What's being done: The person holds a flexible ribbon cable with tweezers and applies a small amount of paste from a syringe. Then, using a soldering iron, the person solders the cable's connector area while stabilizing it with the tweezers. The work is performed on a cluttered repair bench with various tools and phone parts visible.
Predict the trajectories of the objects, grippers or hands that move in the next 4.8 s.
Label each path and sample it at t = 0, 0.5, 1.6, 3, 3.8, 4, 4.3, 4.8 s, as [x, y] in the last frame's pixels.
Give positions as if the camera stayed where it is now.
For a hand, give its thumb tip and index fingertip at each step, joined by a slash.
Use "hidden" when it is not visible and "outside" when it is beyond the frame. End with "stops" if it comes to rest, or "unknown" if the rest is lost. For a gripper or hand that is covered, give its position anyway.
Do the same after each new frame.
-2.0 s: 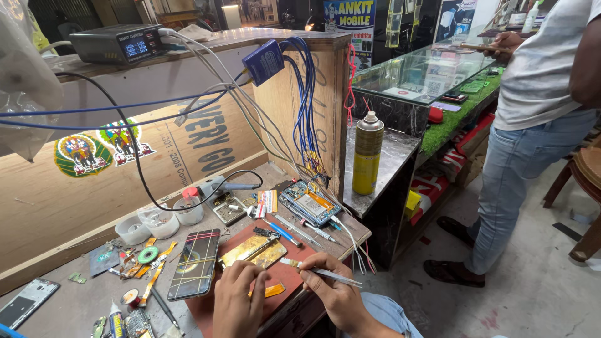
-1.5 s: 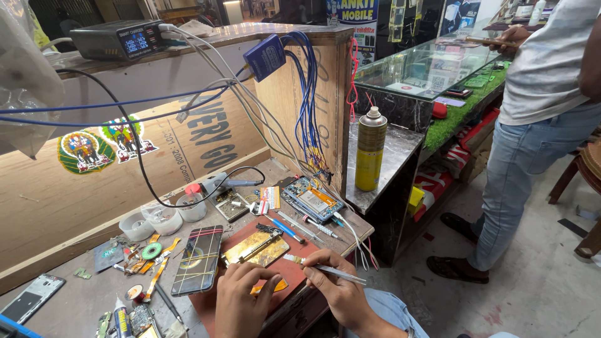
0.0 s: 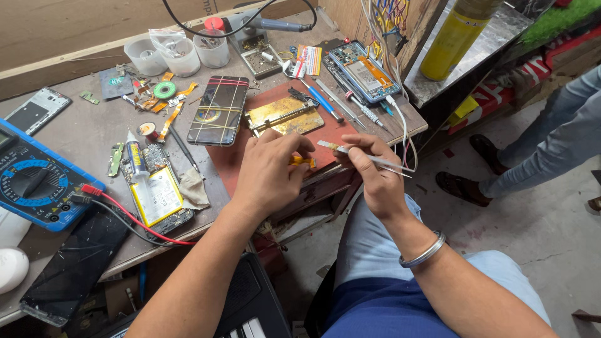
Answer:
metal tweezers with a blade tied to the end: [366, 157] [359, 172] [355, 174] stops
right hand: [355, 153]/[347, 140] [339, 171]/[339, 162] [333, 168]/[334, 159] [335, 168]/[335, 159] [333, 170]/[333, 162] [334, 171]/[334, 165] [334, 169]/[332, 160] [332, 169]/[332, 160]

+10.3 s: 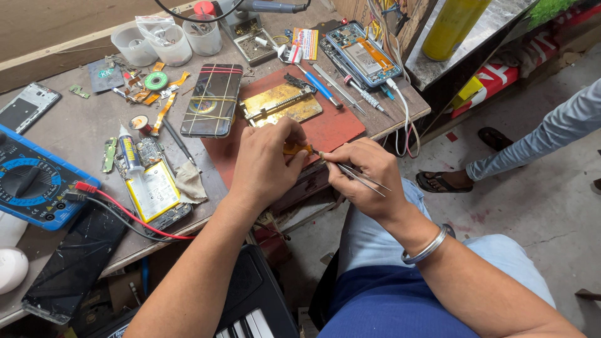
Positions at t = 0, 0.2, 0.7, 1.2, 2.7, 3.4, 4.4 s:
metal tweezers with a blade tied to the end: [351, 171] [351, 167] [358, 159] [359, 156] [368, 150] [362, 152] [361, 153]
left hand: [304, 156]/[299, 139] [304, 156]/[299, 139] [303, 155]/[299, 140] [304, 154]/[299, 140] [300, 147]/[302, 130] [300, 153]/[303, 126] [299, 153]/[302, 133]
right hand: [330, 166]/[330, 155] [331, 162]/[332, 155] [334, 157]/[332, 150] [336, 154]/[336, 147] [352, 148]/[350, 143] [345, 155]/[344, 147] [346, 153]/[343, 148]

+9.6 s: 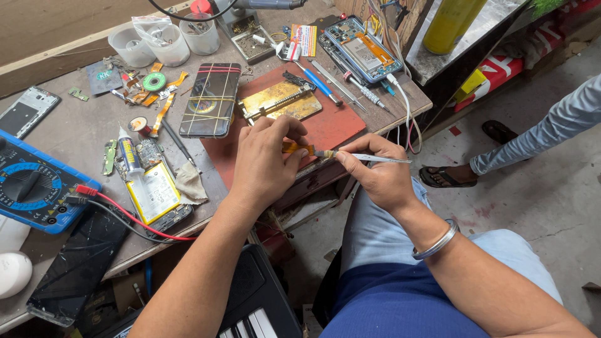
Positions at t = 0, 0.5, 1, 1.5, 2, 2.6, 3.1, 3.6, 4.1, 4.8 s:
orange flex ribbon cable: [294, 146] [294, 147] [293, 147] [293, 147] [293, 147] [293, 147] [290, 147] [293, 151] [291, 157] [293, 165]
metal tweezers with a blade tied to the end: [362, 157] [362, 155] [359, 155] [362, 153] [364, 154] [365, 152] [379, 144] [374, 146] [371, 151] [359, 157]
left hand: [301, 153]/[301, 133] [301, 153]/[301, 135] [300, 153]/[300, 135] [301, 153]/[301, 138] [300, 153]/[300, 137] [314, 155]/[304, 139] [299, 136]/[295, 127] [300, 153]/[303, 130] [299, 140]/[300, 128] [307, 147]/[310, 140]
right hand: [341, 157]/[343, 156] [340, 155]/[343, 151] [340, 157]/[341, 150] [344, 154]/[343, 152] [348, 154]/[346, 152] [349, 154]/[347, 147] [368, 142]/[367, 138] [362, 145]/[362, 140] [357, 157]/[358, 146] [343, 159]/[339, 146]

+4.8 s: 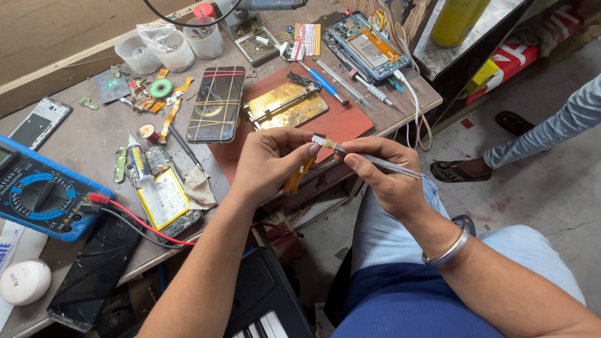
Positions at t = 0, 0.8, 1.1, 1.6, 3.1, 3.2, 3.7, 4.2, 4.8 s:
orange flex ribbon cable: [300, 167] [298, 165] [296, 165] [295, 165] [298, 152] [299, 151] [300, 151] stops
metal tweezers with a blade tied to the end: [367, 158] [367, 158] [368, 157] [368, 156] [384, 147] [379, 145] [370, 160] [375, 159] [386, 152]
left hand: [314, 149]/[317, 141] [309, 145]/[313, 140] [307, 144]/[311, 140] [306, 144]/[310, 139] [305, 138]/[310, 134] [305, 139]/[310, 135] [305, 139]/[310, 134] [306, 140]/[310, 134] [308, 144]/[313, 141]
right hand: [351, 160]/[347, 147] [353, 159]/[348, 147] [354, 158]/[350, 146] [355, 157]/[349, 146] [368, 139]/[366, 141] [363, 139]/[357, 143] [351, 159]/[352, 157] [354, 156]/[356, 154] [365, 149]/[360, 138]

